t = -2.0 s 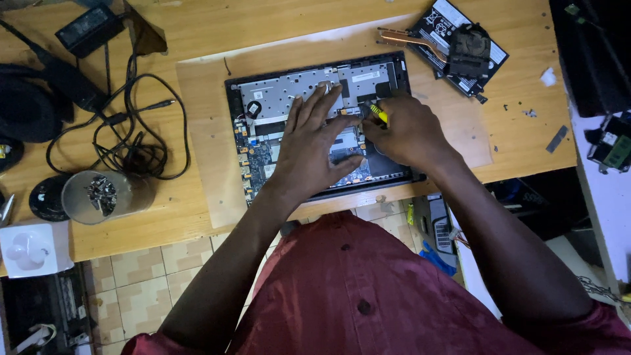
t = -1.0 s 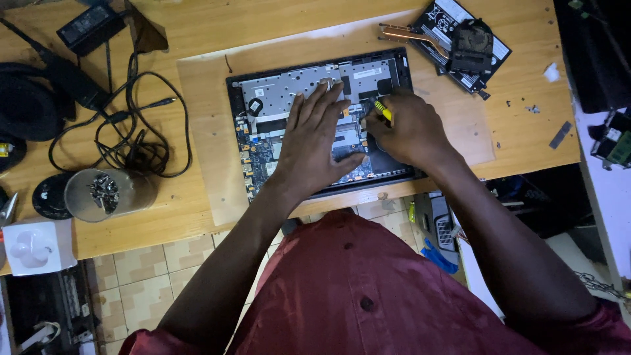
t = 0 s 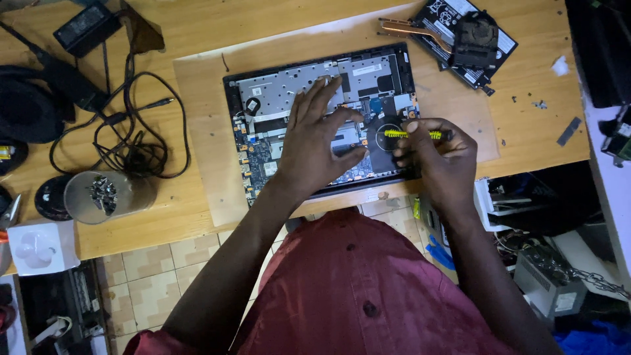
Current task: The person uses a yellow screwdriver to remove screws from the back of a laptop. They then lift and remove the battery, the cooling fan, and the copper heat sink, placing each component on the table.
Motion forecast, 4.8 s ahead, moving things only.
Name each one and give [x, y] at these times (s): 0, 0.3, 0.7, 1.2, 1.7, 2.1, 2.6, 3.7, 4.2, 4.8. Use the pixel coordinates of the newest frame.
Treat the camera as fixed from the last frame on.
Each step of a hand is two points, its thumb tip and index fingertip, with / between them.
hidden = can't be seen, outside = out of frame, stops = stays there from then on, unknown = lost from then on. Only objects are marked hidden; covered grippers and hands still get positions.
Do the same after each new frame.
yellow screwdriver: [411, 134] [409, 137] [401, 153] [398, 152] [401, 154] [402, 161] [406, 178] [455, 142] [469, 136] [457, 103]
left hand: [364, 150]/[361, 118] [364, 150]/[362, 118] [364, 150]/[361, 119] [363, 152]/[360, 118] [352, 148]/[346, 122] [316, 136]/[314, 128] [311, 155]/[315, 135] [371, 196]/[373, 169] [394, 133]/[392, 121] [393, 128]/[389, 126]
right hand: [413, 121]/[409, 124] [407, 129]/[405, 127] [389, 154]/[387, 142] [386, 151]/[385, 141] [389, 154]/[389, 144] [388, 160]/[388, 149] [392, 178]/[390, 166] [457, 136]/[453, 134] [479, 127]/[471, 128] [461, 98]/[463, 91]

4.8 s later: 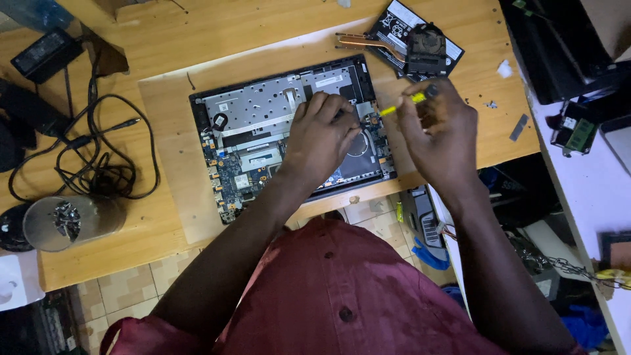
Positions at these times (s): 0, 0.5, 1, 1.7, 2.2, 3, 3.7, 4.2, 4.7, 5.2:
yellow screwdriver: [404, 103] [391, 100] [387, 99] [380, 102] [375, 104] hidden hidden [371, 96] [324, 115] [242, 136]
left hand: [355, 131]/[352, 129] [356, 130]/[352, 129] [356, 128]/[352, 126] [355, 131]/[349, 118] [361, 120]/[357, 107] [361, 115]/[354, 107] [365, 115]/[357, 104] [366, 119]/[356, 104] [287, 160]/[279, 138] [202, 150]/[198, 139]
right hand: [408, 98]/[408, 92] [392, 96]/[391, 93] [387, 96]/[388, 90] [350, 84]/[391, 115] [370, 95]/[383, 97] [359, 72]/[373, 88] [365, 91]/[384, 106] [368, 101]/[364, 94] [318, 121]/[318, 122] [236, 135]/[236, 135]

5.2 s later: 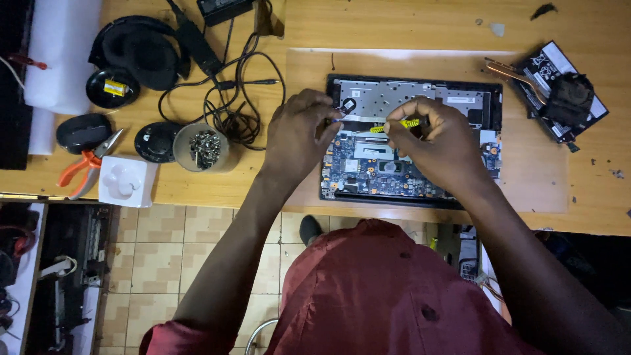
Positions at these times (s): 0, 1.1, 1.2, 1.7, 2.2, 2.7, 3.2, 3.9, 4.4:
yellow screwdriver: [394, 126] [414, 111] [424, 107] [376, 151] [361, 161] [358, 171] [348, 179] [343, 185] hidden
left hand: [337, 126]/[337, 116] [328, 138]/[328, 120] [330, 138]/[327, 120] [340, 132]/[330, 119] [323, 197]/[318, 175] [322, 197]/[319, 172] [323, 200]/[319, 173] [322, 201]/[319, 175] [320, 199]/[317, 191]
right hand: [391, 124]/[388, 123] [407, 107]/[410, 105] [418, 100]/[420, 101] [374, 144]/[370, 150] [358, 158]/[360, 149] [355, 171]/[359, 160] [343, 184]/[346, 173] [341, 188]/[338, 177] [315, 203]/[352, 215]

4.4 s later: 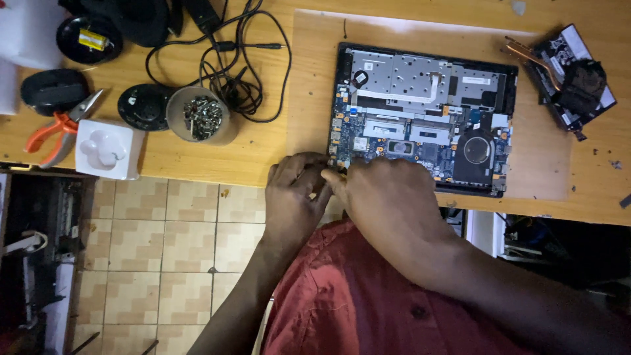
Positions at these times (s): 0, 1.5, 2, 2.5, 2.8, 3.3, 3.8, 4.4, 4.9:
yellow screwdriver: hidden hidden [350, 170] [362, 171] [449, 136] [488, 192] [623, 173] [519, 167] [411, 161]
left hand: [329, 177]/[327, 168] [330, 177]/[328, 174] [339, 175]/[334, 167] [338, 176]/[334, 168] [347, 166]/[344, 164] [449, 160]/[445, 167] [379, 130]/[381, 120] [338, 163]/[331, 133] [344, 139]/[332, 127]
right hand: [326, 181]/[365, 194] [334, 169]/[345, 172] [356, 183]/[346, 165] [359, 184]/[351, 177] [437, 137]/[427, 148] [463, 173]/[470, 159] [614, 159]/[608, 154] [599, 148]/[614, 152] [394, 163]/[391, 148]

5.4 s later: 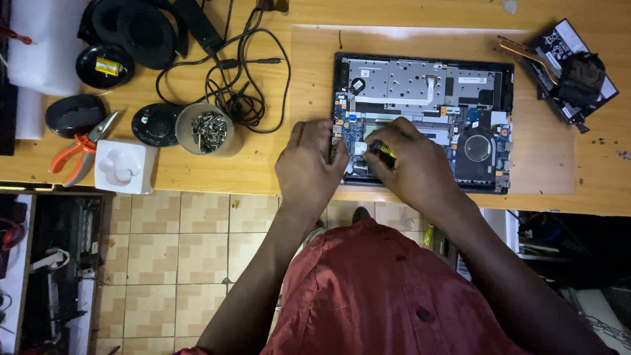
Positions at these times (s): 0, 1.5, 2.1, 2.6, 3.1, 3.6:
yellow screwdriver: [385, 151] [401, 175] [398, 180] [437, 175] [418, 164] [411, 166]
left hand: [338, 143]/[330, 126] [345, 152]/[359, 141] [353, 181]/[351, 167] [358, 179]/[357, 156] [356, 169]/[365, 159] [356, 166]/[365, 157]
right hand: [368, 153]/[367, 137] [385, 183]/[390, 167] [379, 183]/[379, 174] [434, 139]/[417, 150] [420, 156]/[420, 160] [413, 161]/[410, 161]

